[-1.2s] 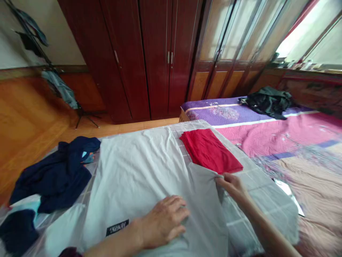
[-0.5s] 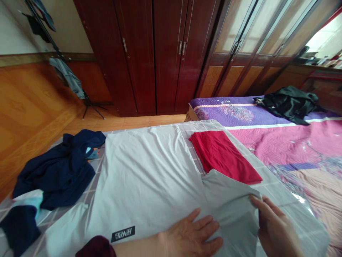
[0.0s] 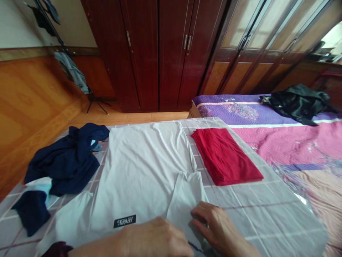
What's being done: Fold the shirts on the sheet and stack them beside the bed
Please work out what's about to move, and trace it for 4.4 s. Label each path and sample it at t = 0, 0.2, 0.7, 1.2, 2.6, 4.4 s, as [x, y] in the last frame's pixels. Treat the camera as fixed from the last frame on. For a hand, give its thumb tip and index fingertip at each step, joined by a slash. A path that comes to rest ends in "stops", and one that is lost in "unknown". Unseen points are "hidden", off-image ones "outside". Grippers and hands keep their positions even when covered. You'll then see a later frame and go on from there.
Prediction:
light gray T-shirt: [146, 184] [147, 184] [148, 181] [151, 179] [150, 180] hidden
left hand: [180, 254]/[180, 250] [177, 208]/[181, 202] [179, 191]/[188, 180] [177, 185]/[185, 176] [53, 220]/[50, 227] unknown
right hand: [193, 222]/[193, 225] [203, 212]/[200, 212] [199, 175]/[195, 172] [194, 168]/[196, 173] [170, 210]/[166, 187] [171, 207]/[166, 187]

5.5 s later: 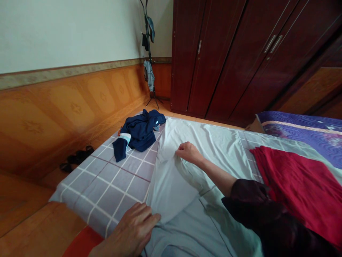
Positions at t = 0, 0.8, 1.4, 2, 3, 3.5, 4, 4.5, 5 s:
left hand: [145, 228]/[158, 226] [170, 161]/[168, 162] [167, 158]/[161, 160] [178, 192]/[184, 171] outside/[164, 218] [141, 235]/[158, 238] [151, 233]/[170, 213] [169, 138]/[170, 132] [164, 136]/[164, 136]
right hand: [180, 154]/[178, 155] [202, 186]/[201, 190] [199, 180]/[201, 187] [212, 174]/[210, 171] outside unknown

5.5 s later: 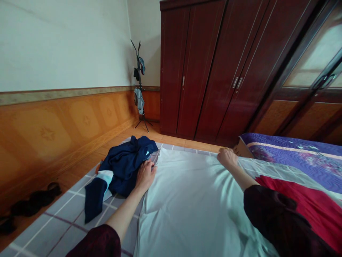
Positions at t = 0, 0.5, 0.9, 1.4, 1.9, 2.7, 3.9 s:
light gray T-shirt: [194, 207] [191, 204] [189, 203] [186, 203] [191, 217] stops
left hand: [155, 167]/[155, 166] [152, 165]/[155, 168] [154, 166]/[154, 169] [158, 168]/[155, 171] [156, 167]/[158, 164] [166, 177]/[166, 167] [177, 199]/[178, 185]

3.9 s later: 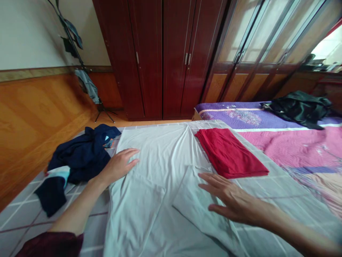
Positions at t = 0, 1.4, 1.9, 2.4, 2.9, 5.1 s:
light gray T-shirt: [163, 178] [161, 151] [160, 149] [163, 172] [163, 173] [155, 172]
left hand: [138, 161]/[140, 153] [137, 124]/[134, 127] [116, 178]/[133, 169] [111, 207]/[126, 202] [159, 172]/[159, 159] [100, 228]/[98, 215]
right hand: [213, 206]/[199, 185] [182, 125]/[184, 127] [206, 162]/[194, 157] [215, 180]/[208, 176] [173, 174]/[171, 160] unknown

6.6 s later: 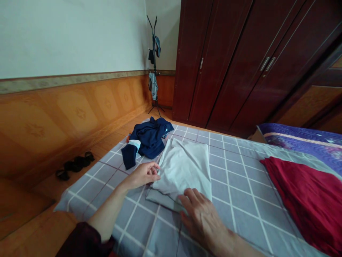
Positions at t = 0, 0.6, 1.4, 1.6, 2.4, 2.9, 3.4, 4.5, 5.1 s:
light gray T-shirt: [184, 171] [185, 176] [205, 207] [200, 199] [205, 200] [205, 200] [205, 200] [214, 204] [216, 203]
left hand: [160, 179]/[160, 171] [147, 200]/[156, 193] [181, 162]/[179, 164] [178, 158]/[175, 159] [206, 178]/[208, 167] [216, 169]/[213, 155] [199, 220]/[206, 195] outside [206, 209]/[205, 214]
right hand: [188, 212]/[180, 207] [216, 220]/[208, 223] outside/[236, 230] outside/[213, 224] [219, 252]/[207, 239] outside/[209, 244] outside/[208, 247] outside/[219, 249] [232, 250]/[229, 243]

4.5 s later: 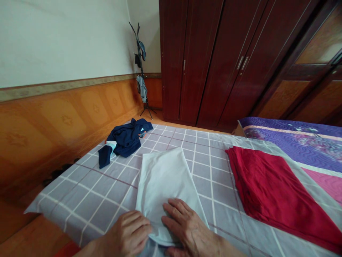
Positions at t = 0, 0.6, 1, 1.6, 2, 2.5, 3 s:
light gray T-shirt: [167, 188] [167, 187] [167, 193] [163, 194] [164, 193] [208, 204] [310, 190]
left hand: [143, 232]/[154, 235] [157, 193]/[157, 197] [165, 156]/[164, 152] [167, 156]/[163, 155] [169, 156]/[167, 157] [203, 148]/[202, 148] [298, 121]/[282, 126]
right hand: outside/[162, 223] [174, 224]/[175, 219] unknown

